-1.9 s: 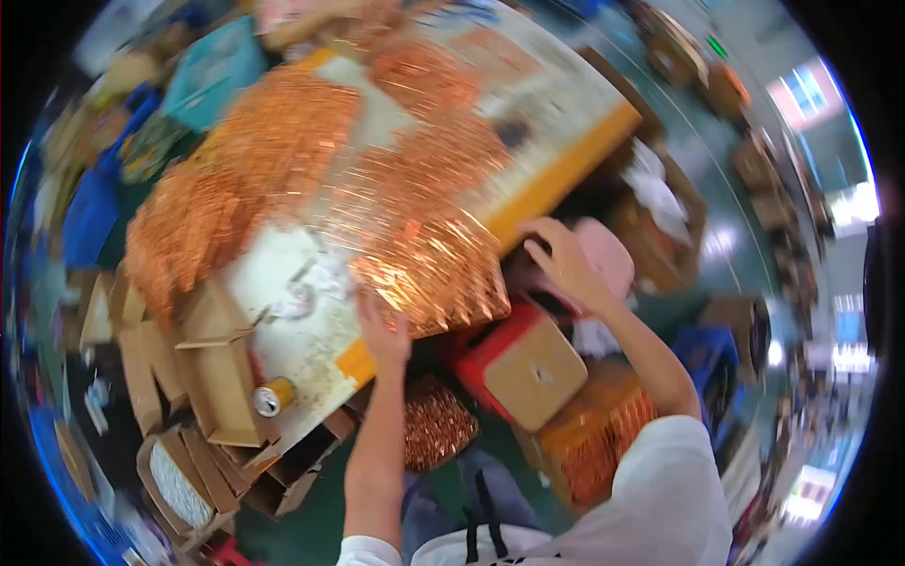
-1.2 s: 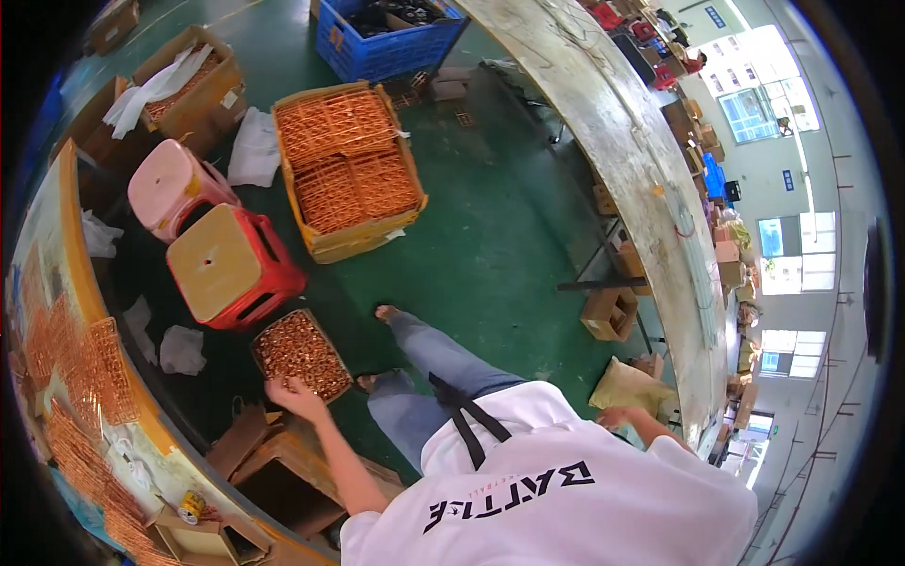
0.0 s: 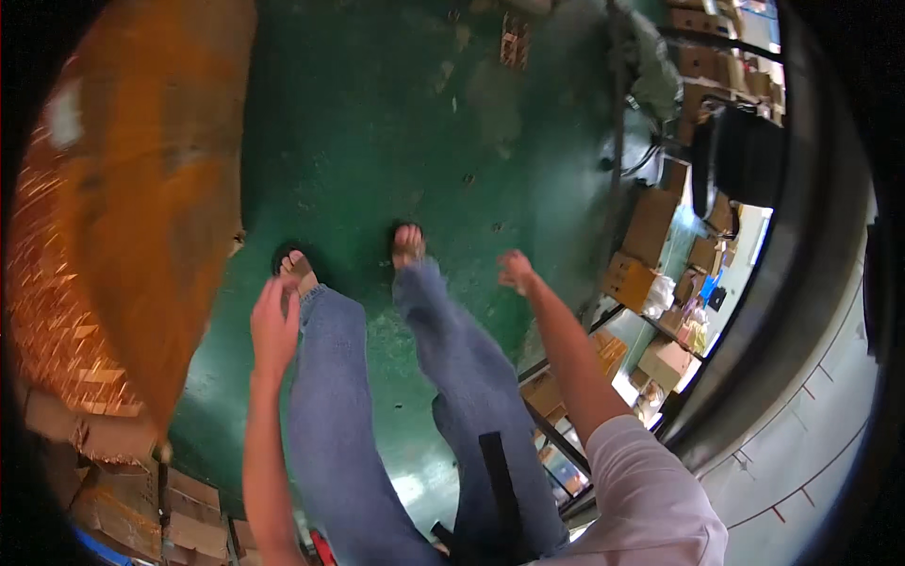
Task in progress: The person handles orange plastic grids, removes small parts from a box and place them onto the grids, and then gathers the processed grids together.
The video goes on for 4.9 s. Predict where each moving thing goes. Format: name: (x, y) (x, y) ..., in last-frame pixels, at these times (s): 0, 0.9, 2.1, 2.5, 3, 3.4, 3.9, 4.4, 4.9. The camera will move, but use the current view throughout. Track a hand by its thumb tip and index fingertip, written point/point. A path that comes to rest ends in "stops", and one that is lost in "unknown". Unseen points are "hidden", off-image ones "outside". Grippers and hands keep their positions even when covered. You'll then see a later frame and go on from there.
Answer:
left hand: (298, 291)/(299, 279) (352, 193)/(357, 188) (349, 53)/(347, 50) (458, 40)/(463, 32) (460, 32)/(468, 10) (461, 39)/(468, 12) (445, 42)/(453, 20) (434, 29)/(441, 11) (440, 23)/(443, 22)
right hand: (507, 255)/(507, 249) (450, 190)/(460, 179) (492, 18)/(490, 2) (487, 19)/outside (488, 29)/(485, 5) (489, 23)/(481, 1) (486, 24)/(492, 1) (463, 44)/(461, 26) (463, 28)/(463, 16)

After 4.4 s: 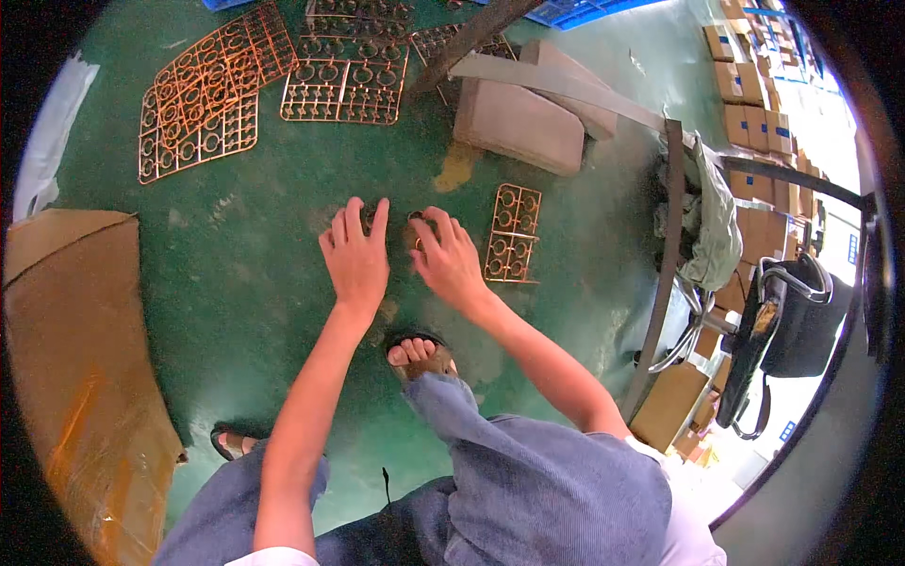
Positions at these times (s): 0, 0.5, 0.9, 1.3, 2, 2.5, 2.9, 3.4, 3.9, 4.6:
large orange plastic grid stack: (209, 93) (209, 93) (209, 93) (209, 93) (209, 93) (215, 99) (242, 136) (253, 149) (232, 167) (143, 127)
large copper plastic ring grid: (349, 67) (349, 67) (349, 67) (349, 67) (340, 75) (369, 104) (284, 104) (267, 136) (237, 165) (147, 125)
small copper ring: (416, 219) (388, 239) (368, 256) (338, 279) hidden hidden hidden hidden hidden hidden
left hand: (374, 236)/(383, 204) (377, 234)/(383, 228) (357, 226)/(373, 233) (355, 238)/(359, 274) (185, 122)/(171, 141) (171, 136)/(147, 154) (190, 179)/(170, 188) (181, 196)/(187, 213) (174, 195)/(184, 205) (90, 168)/(98, 184)
right hand: (421, 254)/(419, 225) (409, 250)/(406, 231) (388, 266)/(379, 243) (400, 275)/(384, 257) (348, 145)/(346, 107) (430, 134)/(432, 114) (352, 77)/(348, 77) (324, 96)/(338, 89) (294, 144)/(312, 125) (256, 190)/(232, 169)

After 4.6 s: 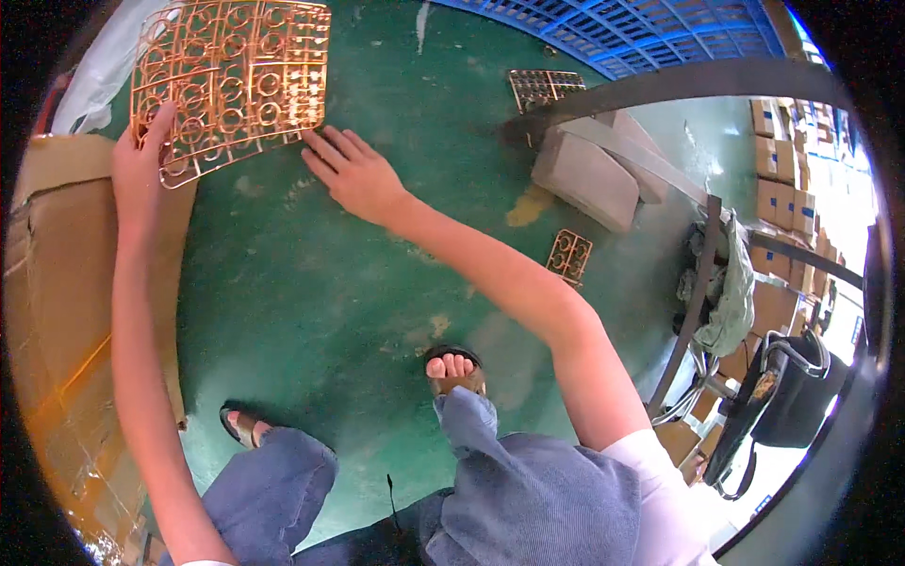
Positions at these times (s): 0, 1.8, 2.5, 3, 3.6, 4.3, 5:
large orange plastic grid stack: (233, 82) (256, 138) (297, 170) (307, 158) (294, 162) (239, 188) (259, 277)
large copper plastic ring grid: (238, 82) (254, 136) (299, 167) (310, 156) (297, 160) (241, 185) (255, 285)
small copper grid piece: (546, 92) (546, 92) (522, 71) hidden hidden hidden hidden
narrow copper grid with rings: (566, 265) (566, 265) (566, 265) (566, 265) (560, 277) (531, 324) (534, 523)
left hand: (166, 105)/(168, 125) (233, 154)/(238, 161) (237, 157)/(240, 169) (225, 206)/(249, 203) (261, 219)/(264, 221) (226, 202)/(232, 194) (275, 253)/(270, 238)
right hand: (330, 180)/(311, 153) (538, 57)/(551, 58) (497, 67)/(513, 72) (289, 239)/(281, 221) (543, 283)/(578, 290) (529, 328)/(539, 339) (524, 531)/(529, 534)

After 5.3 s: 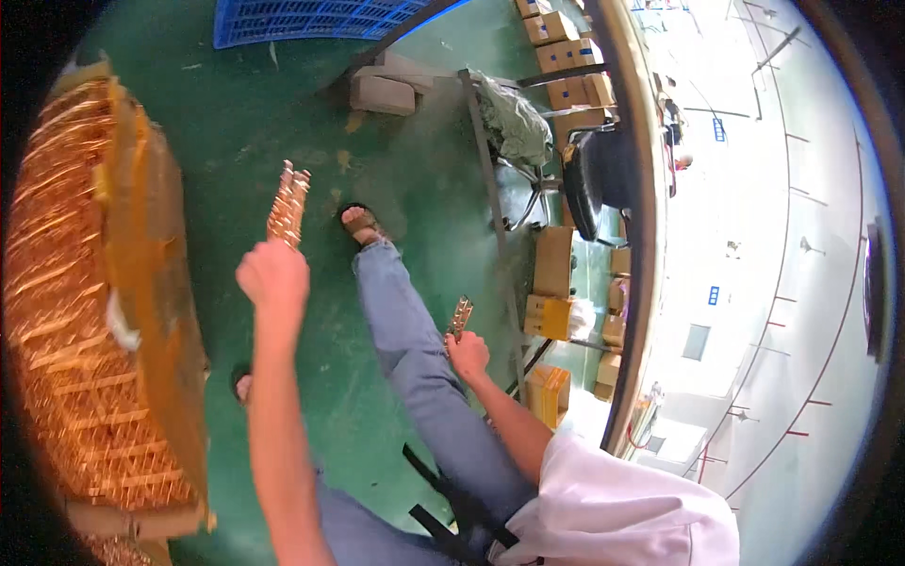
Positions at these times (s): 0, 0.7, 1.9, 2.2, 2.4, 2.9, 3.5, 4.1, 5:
narrow copper grid with rings: (460, 320) (496, 404) outside outside outside hidden hidden hidden hidden
right hand: (449, 335)/(457, 343) (503, 432)/(507, 425) outside outside outside unknown

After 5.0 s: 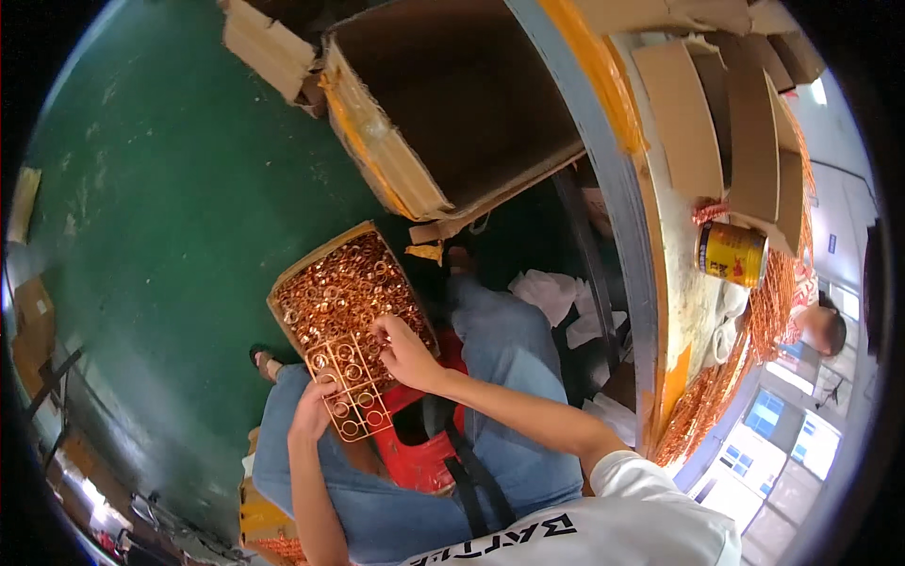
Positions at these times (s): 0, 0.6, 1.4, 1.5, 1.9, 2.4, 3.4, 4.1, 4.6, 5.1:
narrow copper grid with rings: (348, 386) (338, 352) (356, 334) (354, 337) (354, 354) (347, 356) (343, 343) (354, 347) (361, 352) (367, 350)
left hand: (330, 381)/(333, 381) (326, 349)/(326, 343) (337, 331)/(332, 329) (337, 332)/(332, 329) (327, 338)/(334, 336) (333, 336)/(334, 341) (306, 323)/(324, 324) (338, 338)/(319, 314) (339, 337)/(330, 326) (342, 331)/(341, 331)
right hand: (385, 354)/(380, 342) (344, 347)/(345, 341) (342, 327)/(344, 328) (342, 327)/(345, 330) (342, 339)/(346, 344) (340, 336)/(358, 348) (344, 319)/(338, 321) (350, 315)/(348, 313) (355, 319)/(351, 314) (350, 311)/(346, 315)

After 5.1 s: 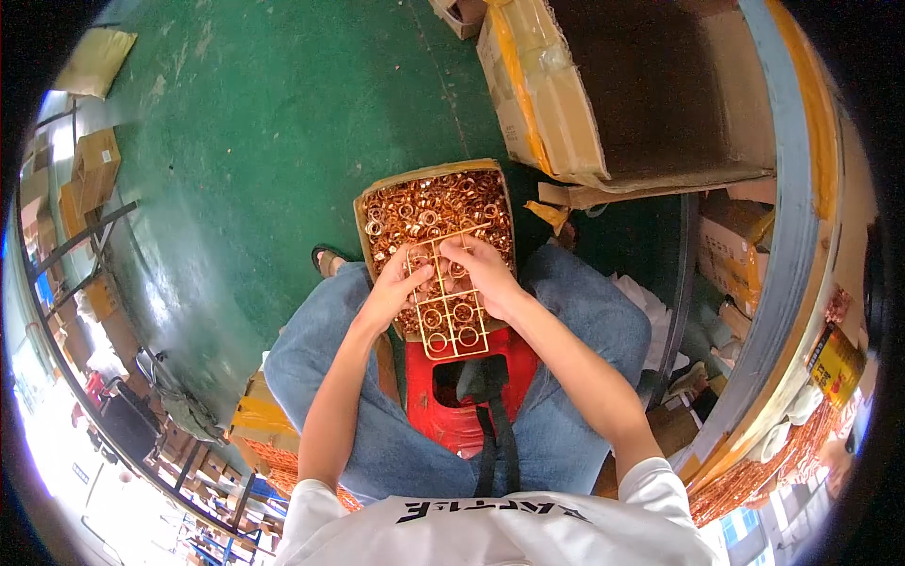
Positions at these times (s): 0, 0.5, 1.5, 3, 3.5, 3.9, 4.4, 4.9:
narrow copper grid with rings: (448, 294) (447, 300) (444, 307) (417, 272) (422, 255) (427, 243) (428, 254) (433, 235)
left hand: (429, 264)/(427, 264) (409, 252)/(422, 272) (422, 263)/(431, 259) (391, 263)/(411, 263) (392, 249)/(405, 264) (429, 274)/(423, 251) (418, 275)/(418, 250) (425, 265)/(425, 250)
right hand: (447, 247)/(440, 249) (444, 276)/(439, 254) (452, 242)/(455, 246) (456, 252)/(452, 234) (441, 288)/(437, 278) (446, 267)/(444, 261) (442, 253)/(433, 260) (448, 262)/(441, 254)

